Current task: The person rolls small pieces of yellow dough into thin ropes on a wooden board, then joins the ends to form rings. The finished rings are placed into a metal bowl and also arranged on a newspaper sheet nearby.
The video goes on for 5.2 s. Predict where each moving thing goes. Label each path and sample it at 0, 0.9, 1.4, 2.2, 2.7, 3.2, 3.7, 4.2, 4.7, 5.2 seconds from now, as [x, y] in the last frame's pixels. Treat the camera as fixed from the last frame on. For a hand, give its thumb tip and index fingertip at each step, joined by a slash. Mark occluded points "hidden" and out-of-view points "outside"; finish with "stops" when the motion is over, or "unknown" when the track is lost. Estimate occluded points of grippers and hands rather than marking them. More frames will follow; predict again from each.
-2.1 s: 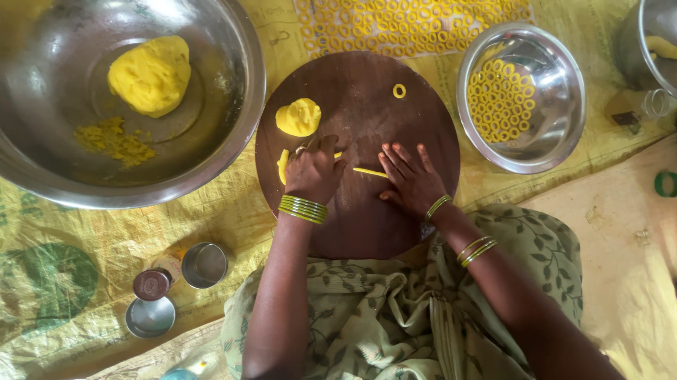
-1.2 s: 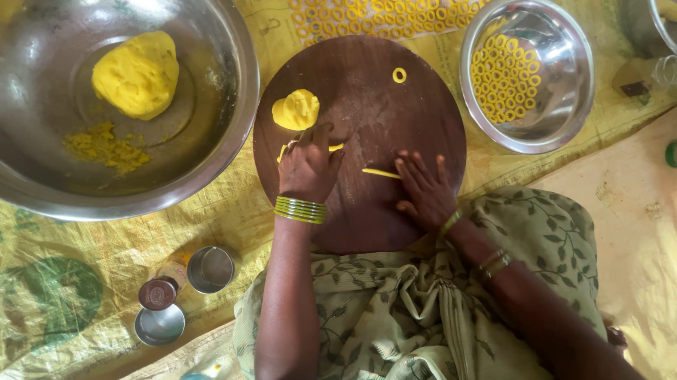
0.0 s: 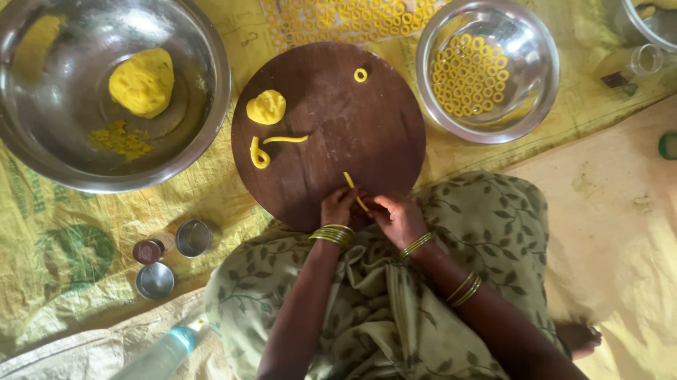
yellow dough piece (rope shaped into a ring): [355, 192] [385, 212] [386, 236] [373, 236] [376, 234] [372, 237] [376, 245] stops
left hand: [353, 186]/[358, 185] [365, 221]/[371, 207] [370, 231]/[368, 216] [365, 236]/[363, 222] [368, 240]/[365, 229] [373, 246]/[360, 223] [372, 249]/[353, 224] [372, 245]/[353, 219] [373, 246]/[354, 218] [378, 249]/[351, 218]
right hand: [372, 212]/[372, 201] [417, 217]/[410, 203] [409, 233]/[401, 218] [392, 242]/[383, 234] [390, 242]/[386, 235] [387, 240]/[385, 232] [395, 250]/[391, 240] [393, 248]/[389, 242] [392, 245]/[390, 236] [406, 245]/[397, 231]

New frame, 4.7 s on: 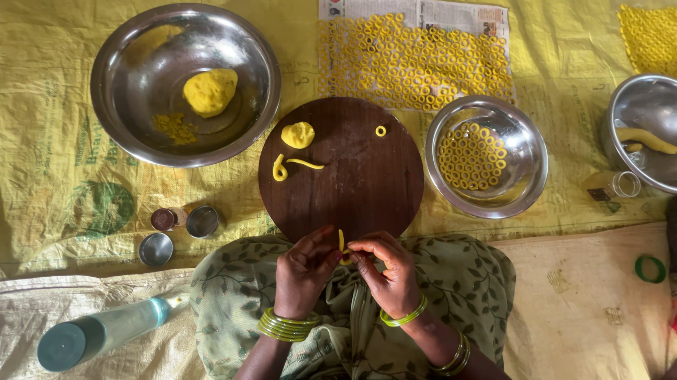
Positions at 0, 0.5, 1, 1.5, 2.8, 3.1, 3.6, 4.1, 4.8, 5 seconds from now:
yellow dough piece (rope shaped into a ring): [343, 249] [344, 255] [350, 281] [351, 280] [353, 272] [354, 274] [350, 274] [354, 271] [360, 267] [365, 274]
left hand: [339, 255]/[330, 227] [343, 259]/[328, 228] [351, 276]/[330, 218] [346, 273]/[326, 223] [347, 264]/[331, 234] [345, 270]/[336, 236] [343, 268]/[330, 236] [350, 273]/[333, 234] [358, 268]/[336, 227] [355, 269]/[346, 241]
right hand: [353, 255]/[352, 245] [361, 253]/[356, 238] [355, 279]/[348, 268] [380, 276]/[373, 271] [360, 268]/[355, 251] [368, 270]/[359, 253] [355, 276]/[350, 263] [360, 270]/[355, 265] [381, 268]/[376, 250] [396, 248]/[388, 242]

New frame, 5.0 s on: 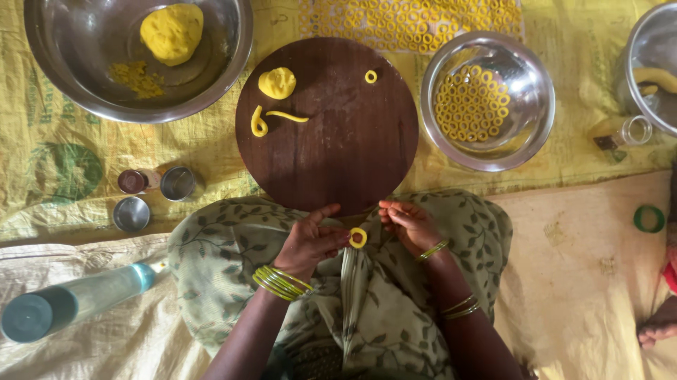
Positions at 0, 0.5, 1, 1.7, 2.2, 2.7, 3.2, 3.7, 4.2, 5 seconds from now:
yellow dough piece (rope shaped into a ring): [358, 237] [336, 204] [345, 197] [338, 191] [337, 189] [335, 192] [333, 188] [329, 187] [330, 184] [347, 204]
left hand: [347, 233]/[338, 204] [332, 205]/[322, 182] [337, 195]/[324, 175] [331, 192]/[318, 167] [331, 191]/[317, 166] [330, 193]/[317, 171] [326, 190]/[314, 170] [326, 191]/[312, 169] [324, 186]/[310, 168] [341, 200]/[329, 174]
right hand: [391, 209]/[383, 202] [379, 223]/[372, 217] [372, 216]/[366, 210] [374, 212]/[368, 207] [374, 211]/[368, 207] [375, 209]/[369, 205] [374, 210]/[368, 206] [374, 210]/[368, 207] [377, 211]/[370, 207] [360, 210]/[351, 202]

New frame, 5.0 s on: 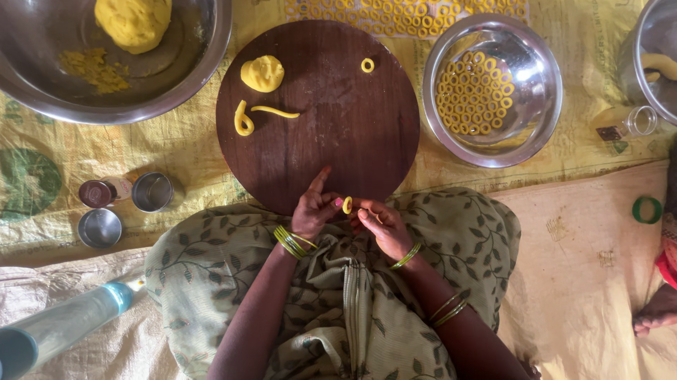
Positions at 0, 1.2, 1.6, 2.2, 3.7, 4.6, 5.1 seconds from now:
yellow dough piece (rope shaped into a ring): [347, 205] [351, 205] [347, 205] [343, 202] [391, 91] [401, 40] [401, 40]
left hand: [341, 201]/[325, 169] [345, 209]/[327, 173] [339, 206]/[330, 177] [336, 205]/[324, 171] [350, 203]/[324, 150] stops
right hand: [364, 213]/[352, 203] [361, 210]/[357, 203] [361, 210]/[356, 200] [359, 209]/[354, 199] [392, 94]/[395, 91] [392, 87]/[389, 73] [369, 70]/[387, 50]

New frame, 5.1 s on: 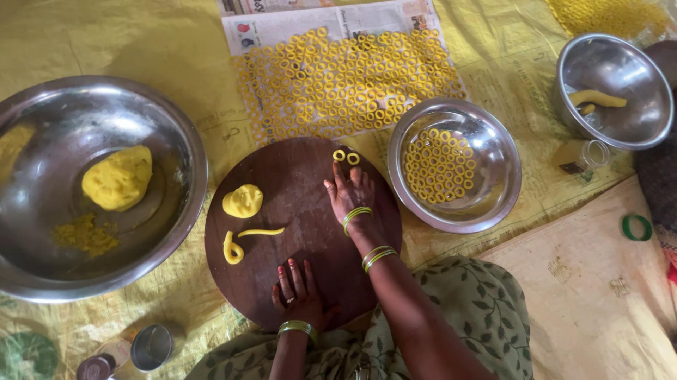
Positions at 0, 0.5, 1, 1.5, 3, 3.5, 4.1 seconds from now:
right hand: [325, 181]/[335, 161] [326, 185]/[339, 169] [332, 186]/[339, 163] [329, 182]/[339, 158] [335, 179]/[353, 160] [331, 180]/[348, 160] [327, 179]/[342, 155]

